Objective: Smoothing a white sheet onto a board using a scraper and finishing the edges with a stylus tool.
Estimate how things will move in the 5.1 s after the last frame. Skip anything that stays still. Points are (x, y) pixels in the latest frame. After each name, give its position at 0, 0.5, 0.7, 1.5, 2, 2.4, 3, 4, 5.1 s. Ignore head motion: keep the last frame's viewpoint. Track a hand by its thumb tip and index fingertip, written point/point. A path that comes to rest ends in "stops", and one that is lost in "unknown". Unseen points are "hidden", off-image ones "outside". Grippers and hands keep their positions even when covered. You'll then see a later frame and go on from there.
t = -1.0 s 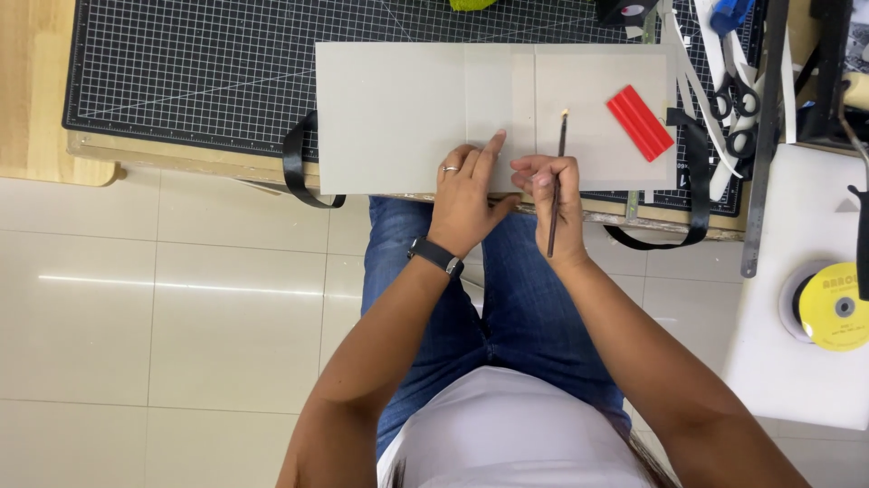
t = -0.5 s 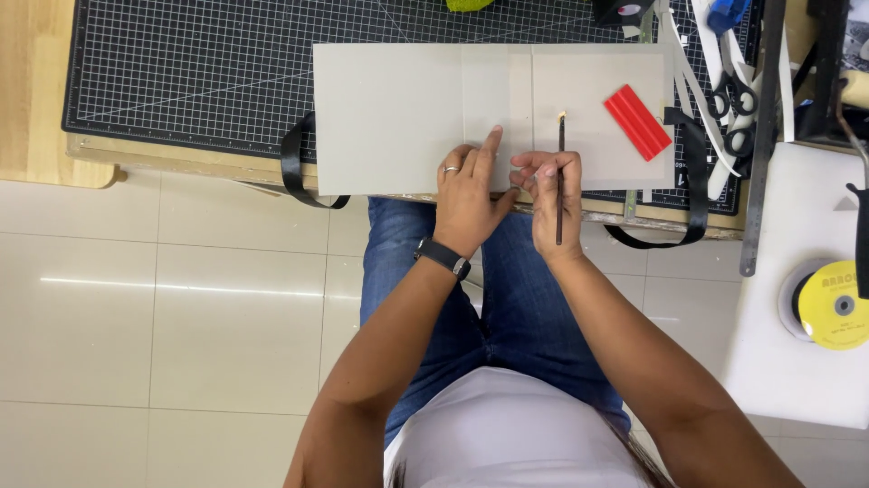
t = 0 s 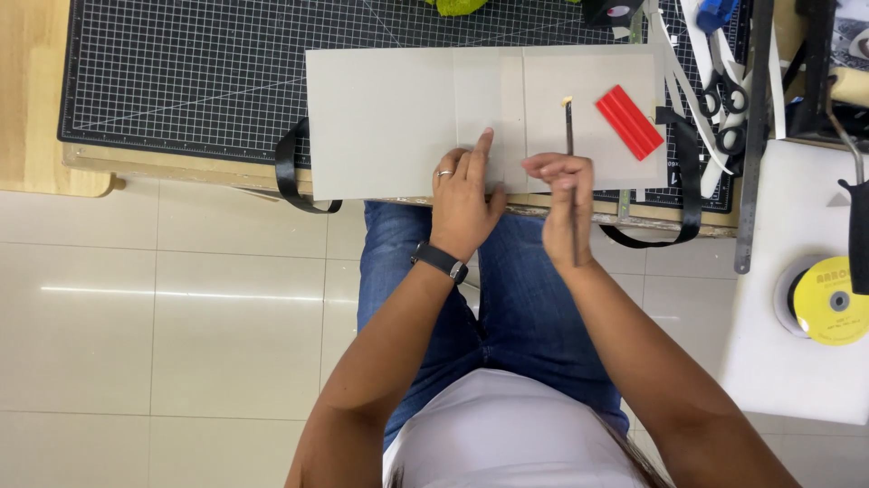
white board with black ribbons: (486, 121) (489, 119) (489, 119) (491, 122) (491, 122) (491, 122) (491, 122) (491, 122) (505, 112)
thin dark stylus brush: (572, 179) (614, 199) (599, 202) (583, 212) (588, 218) (590, 204) (642, 139) (655, 136) (681, 127)
red plastic scraper: (629, 122) (629, 122) (629, 122) (629, 122) (629, 122) (629, 122) (626, 122) (634, 129) (666, 113)
lime green cloth: (458, 5) (458, 5) (458, 5) (458, 5) (458, 5) (458, 5) (458, 5) (516, 5) (566, 148)
left hand: (498, 190)/(487, 134) (500, 184)/(484, 128) (496, 184)/(482, 128) (480, 186)/(483, 132) (477, 185)/(482, 132) (476, 185)/(483, 134) (495, 185)/(483, 129) (507, 98)/(509, 88) (532, 91)/(545, 92)
right hand: (568, 176)/(547, 171) (605, 178)/(586, 184) (579, 180)/(563, 190) (569, 190)/(551, 201) (571, 194)/(552, 203) (570, 179)/(552, 190) (616, 130)/(625, 119) (630, 124)/(651, 106) (667, 118)/(681, 105)

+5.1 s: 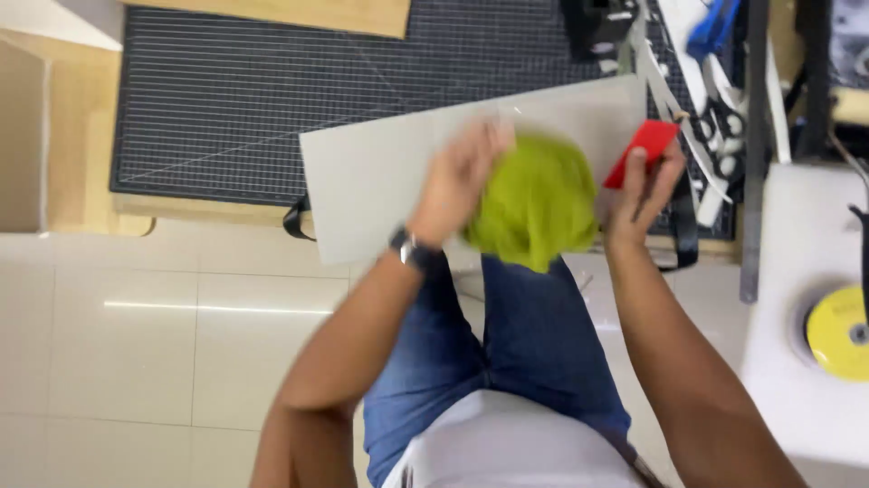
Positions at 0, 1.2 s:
thin dark stylus brush: (654, 169) (512, 204)
red plastic scraper: (642, 153) (495, 220)
lime green cloth: (532, 201) (460, 10)
left hand: (496, 152)/(510, 151) (449, 147)/(447, 115)
right hand: (638, 162)/(653, 148) (505, 215)/(497, 207)

